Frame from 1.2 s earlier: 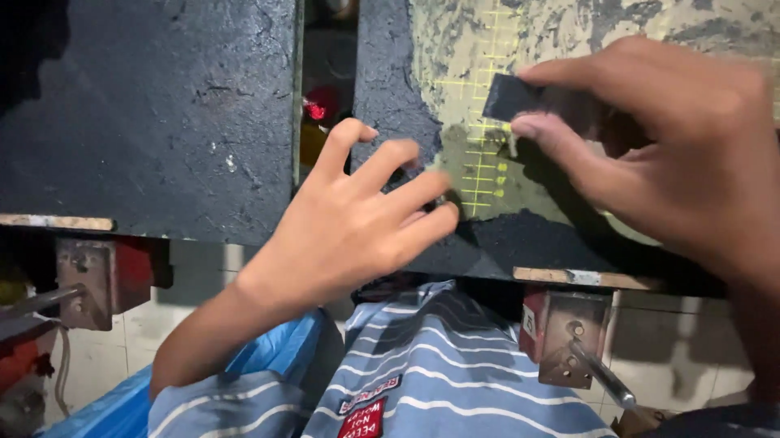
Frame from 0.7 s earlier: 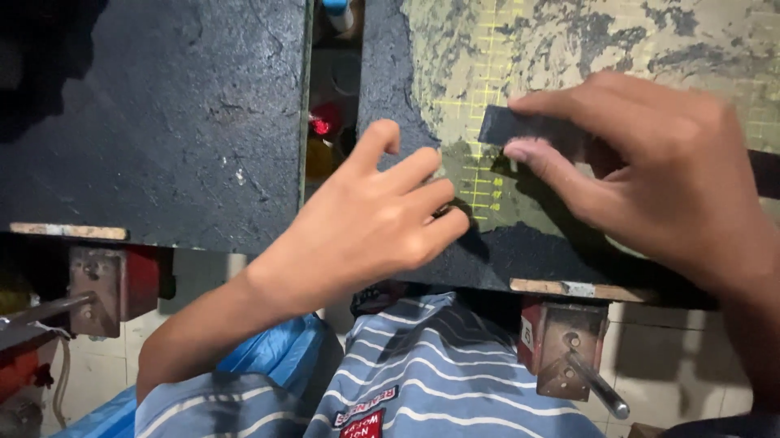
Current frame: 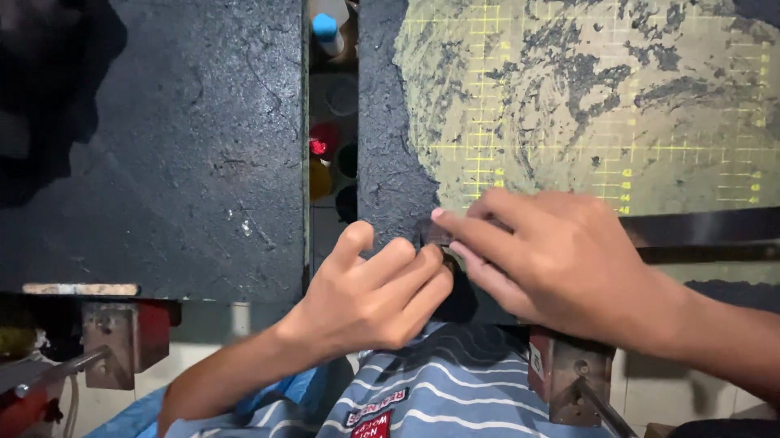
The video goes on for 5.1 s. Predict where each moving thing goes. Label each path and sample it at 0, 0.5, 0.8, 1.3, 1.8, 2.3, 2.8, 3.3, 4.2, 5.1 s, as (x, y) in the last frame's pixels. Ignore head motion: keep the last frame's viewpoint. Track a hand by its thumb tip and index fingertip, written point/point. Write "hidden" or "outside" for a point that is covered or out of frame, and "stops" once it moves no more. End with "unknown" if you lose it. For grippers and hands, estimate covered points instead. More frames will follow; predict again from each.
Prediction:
long dark metal scraper blade: (640, 231) (671, 210) (651, 232) (648, 212) (652, 209) (656, 207) (659, 217) (676, 220) (515, 256) (556, 227)
left hand: (442, 271)/(429, 275) (444, 264)/(432, 270) (439, 268)/(421, 282) (436, 264)/(420, 279) (434, 262)/(418, 276) (424, 274)/(427, 265) (429, 270)/(435, 260) (423, 271)/(437, 260) (439, 258)/(435, 259) (440, 252)/(442, 260)
right hand: (458, 248)/(442, 220) (479, 249)/(449, 220) (486, 243)/(443, 224) (488, 242)/(441, 211) (493, 255)/(439, 227) (498, 257)/(443, 227) (495, 263)/(449, 222) (531, 288)/(463, 231) (524, 263)/(450, 230) (513, 229)/(486, 170)

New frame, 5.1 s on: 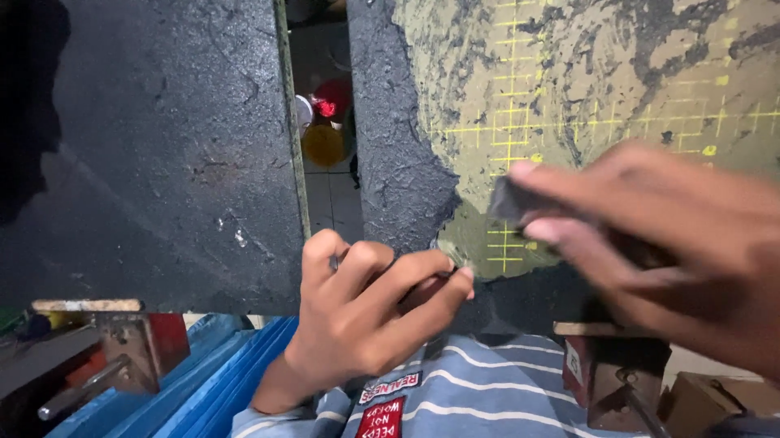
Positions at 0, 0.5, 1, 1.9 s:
long dark metal scraper blade: (609, 241) (629, 200) (590, 223) (716, 224)
left hand: (458, 275)/(461, 281) (452, 261)/(458, 275) (464, 287)/(460, 279) (463, 299)/(454, 299)
right hand: (550, 238)/(516, 167) (584, 227)/(567, 142) (516, 252)/(489, 216) (517, 254)/(450, 230)

